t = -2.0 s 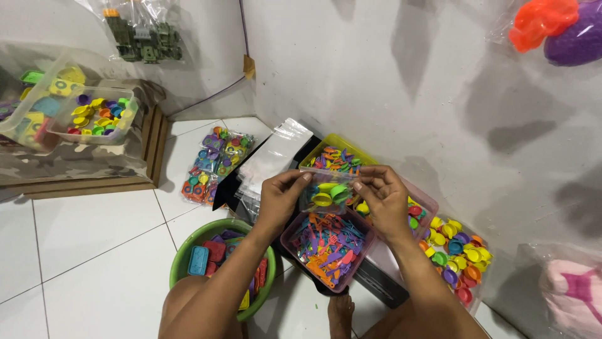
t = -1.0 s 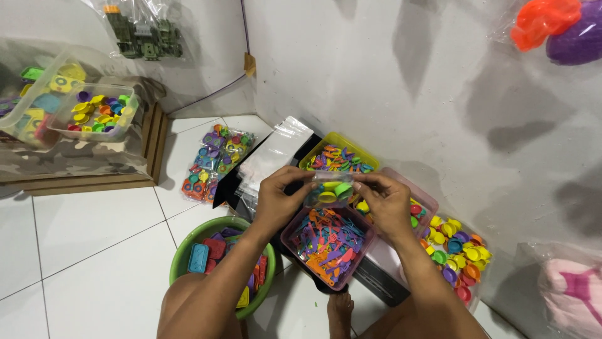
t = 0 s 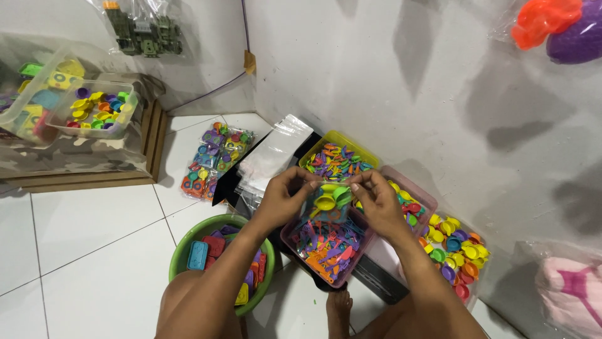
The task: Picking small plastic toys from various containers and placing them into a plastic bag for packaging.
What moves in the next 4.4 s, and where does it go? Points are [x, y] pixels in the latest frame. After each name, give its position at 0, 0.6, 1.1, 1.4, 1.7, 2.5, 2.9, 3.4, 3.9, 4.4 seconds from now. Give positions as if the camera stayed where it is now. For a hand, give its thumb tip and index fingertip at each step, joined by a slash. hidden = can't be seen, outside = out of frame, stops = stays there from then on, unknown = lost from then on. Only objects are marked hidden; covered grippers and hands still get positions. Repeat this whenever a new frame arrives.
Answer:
clear bag with blue toy stove and pans: [331, 200] [347, 196] [339, 184] [336, 183] [341, 181] [341, 180] [344, 173] [262, 103] [216, 187] [213, 199]
left hand: [316, 186]/[315, 182] [324, 199]/[320, 176] [321, 193]/[309, 167] [322, 195]/[311, 165] [318, 190]/[310, 168] [321, 194]/[316, 174] [322, 191]/[317, 177] [262, 124]/[260, 114] [217, 190]/[212, 186] [211, 202]/[205, 197]
right hand: [353, 187]/[351, 183] [365, 178]/[367, 168] [342, 199]/[353, 167] [344, 198]/[354, 167] [345, 196]/[355, 166] [345, 199]/[355, 169] [348, 196]/[360, 166] [412, 218]/[438, 176] [470, 277]/[501, 222] [463, 289]/[490, 238]

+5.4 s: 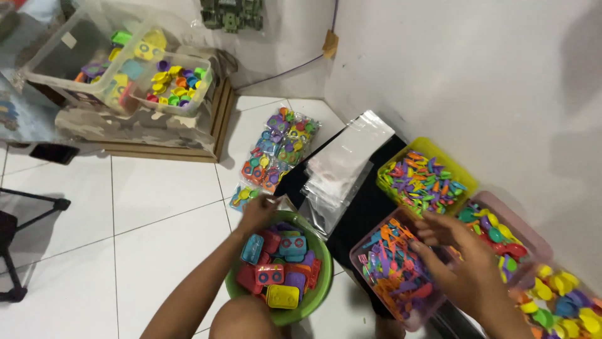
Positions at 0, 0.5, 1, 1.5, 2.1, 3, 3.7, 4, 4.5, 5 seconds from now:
clear plastic bag: hidden [296, 198] [321, 191] [326, 224] [320, 214] [347, 194] [324, 185] [306, 168] [307, 177] [314, 168]
yellow toy stove: [282, 297] [282, 297] [282, 297] [282, 297] [282, 297] [282, 297] [282, 297] [282, 297] [282, 297] [241, 262]
left hand: [277, 203]/[272, 200] [284, 201]/[285, 204] [315, 175]/[315, 179] [329, 201]/[326, 185] [320, 200]/[318, 193] [345, 219]/[339, 190] [309, 172]/[306, 166] [296, 162]/[294, 156] [296, 169]/[298, 162] [303, 169]/[303, 161]
right hand: [416, 252]/[424, 217] [368, 220]/[371, 195] [322, 206]/[327, 176] [342, 206]/[343, 175] [351, 193]/[348, 185] [347, 200]/[352, 182] [349, 190]/[349, 181] [290, 263]/[286, 253] [266, 297]/[256, 270] [264, 286]/[263, 273]

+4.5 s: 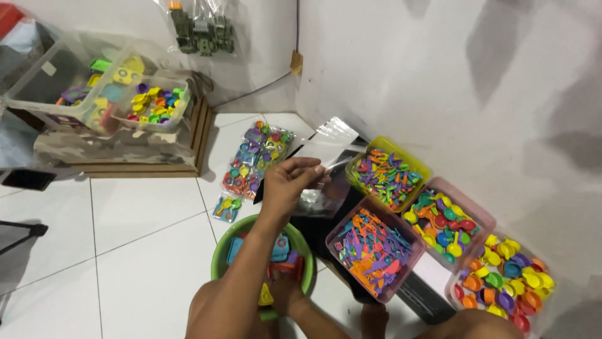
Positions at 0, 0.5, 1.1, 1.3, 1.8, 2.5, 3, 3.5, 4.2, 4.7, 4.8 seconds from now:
clear plastic bag: [329, 181] [337, 171] [323, 172] [331, 176] [357, 204] [369, 228] [371, 231] [370, 232] [365, 238] [360, 240] [360, 240]
yellow toy stove: [265, 295] [274, 282] [362, 219] [411, 182] [422, 186] [425, 202] [425, 203] [428, 205] [425, 216] [425, 225] [424, 226]
left hand: [318, 172]/[320, 164] [326, 172]/[325, 163] [322, 164]/[314, 156] [331, 175]/[323, 163] [351, 205]/[347, 189] [359, 218]/[360, 203] [360, 220]/[358, 205] [360, 222]/[359, 208] [363, 226]/[363, 211] stops
right hand: [276, 298]/[266, 271] [276, 289]/[274, 275] [367, 208]/[360, 202] [417, 181]/[410, 173] [418, 177]/[420, 168] [407, 183]/[405, 170] [404, 187]/[403, 172] [403, 190]/[401, 174] [392, 198]/[392, 180] [384, 205]/[387, 189] [385, 205]/[385, 191]

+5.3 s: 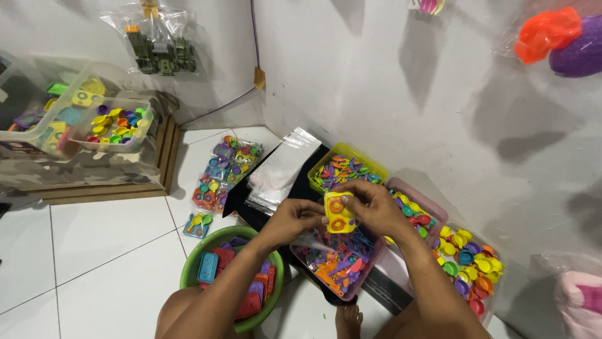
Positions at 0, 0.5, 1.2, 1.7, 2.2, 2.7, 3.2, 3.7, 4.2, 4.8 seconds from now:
clear plastic bag: [325, 241] [327, 239] [329, 241] [327, 236] [325, 235] [325, 236] [329, 238] [326, 224] stops
yellow toy stove: [340, 212] [341, 216] [344, 223] [340, 213] [343, 212] [341, 206] [345, 214] [337, 195] [332, 200] [328, 196]
left hand: [323, 223]/[325, 211] [326, 223]/[328, 211] [329, 227]/[330, 216] [327, 219]/[329, 209] [327, 219]/[329, 211] [327, 223]/[328, 209] [329, 226]/[331, 210] [322, 204]/[321, 196] [321, 202]/[319, 193] [317, 194]/[313, 181]
right hand: [345, 201]/[337, 192] [344, 205]/[338, 198] [343, 214]/[340, 209] [348, 205]/[345, 186] [348, 202]/[344, 189] [348, 194]/[344, 181] [343, 204]/[337, 191] [344, 203]/[346, 177] [343, 200]/[342, 190] [339, 199]/[339, 181]

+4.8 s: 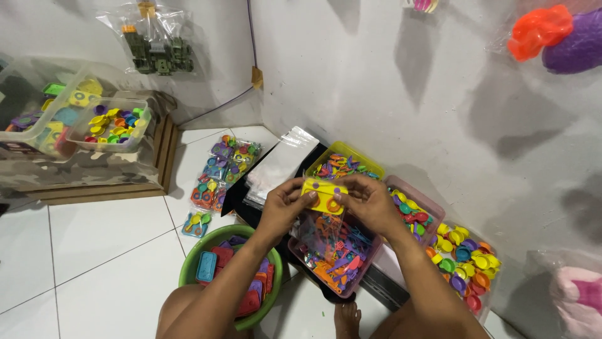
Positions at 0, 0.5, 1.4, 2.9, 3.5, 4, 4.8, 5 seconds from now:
clear plastic bag: [320, 224] [319, 219] [318, 209] [321, 190] [324, 196] [325, 192] [325, 185] [323, 183]
right hand: [336, 199]/[335, 181] [334, 195]/[333, 195] [332, 190]/[332, 188] [333, 193]/[334, 187] [332, 196]/[334, 192] [331, 194]/[333, 189] [330, 195]/[335, 184] [330, 197]/[335, 191]

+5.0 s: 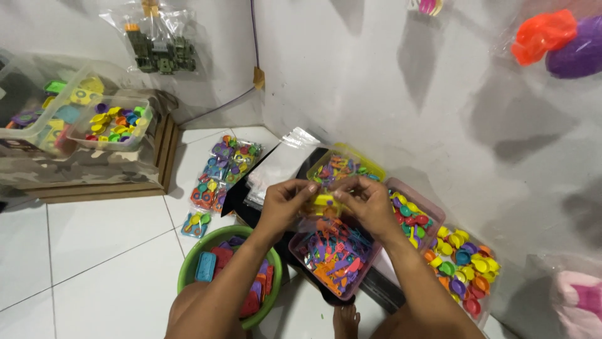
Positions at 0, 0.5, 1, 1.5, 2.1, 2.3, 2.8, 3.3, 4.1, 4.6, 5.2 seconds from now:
clear plastic bag: [325, 181] [326, 177] [328, 175] [329, 175] [326, 172] [325, 175] [321, 172] [326, 168] [327, 172] [326, 175] [331, 183]
yellow toy stove: [324, 204] [326, 201] [326, 201] [328, 201] [325, 202] [323, 205] [321, 206] [326, 203] [321, 209] [321, 217] [313, 208]
right hand: [331, 195]/[337, 189] [333, 193]/[336, 187] [338, 191]/[339, 188] [336, 192]/[339, 186] [336, 191]/[340, 183] [333, 195]/[338, 185] [331, 195]/[334, 190] [333, 193]/[337, 192] [331, 196]/[334, 195] [337, 192]/[339, 180] [378, 172]/[383, 151]

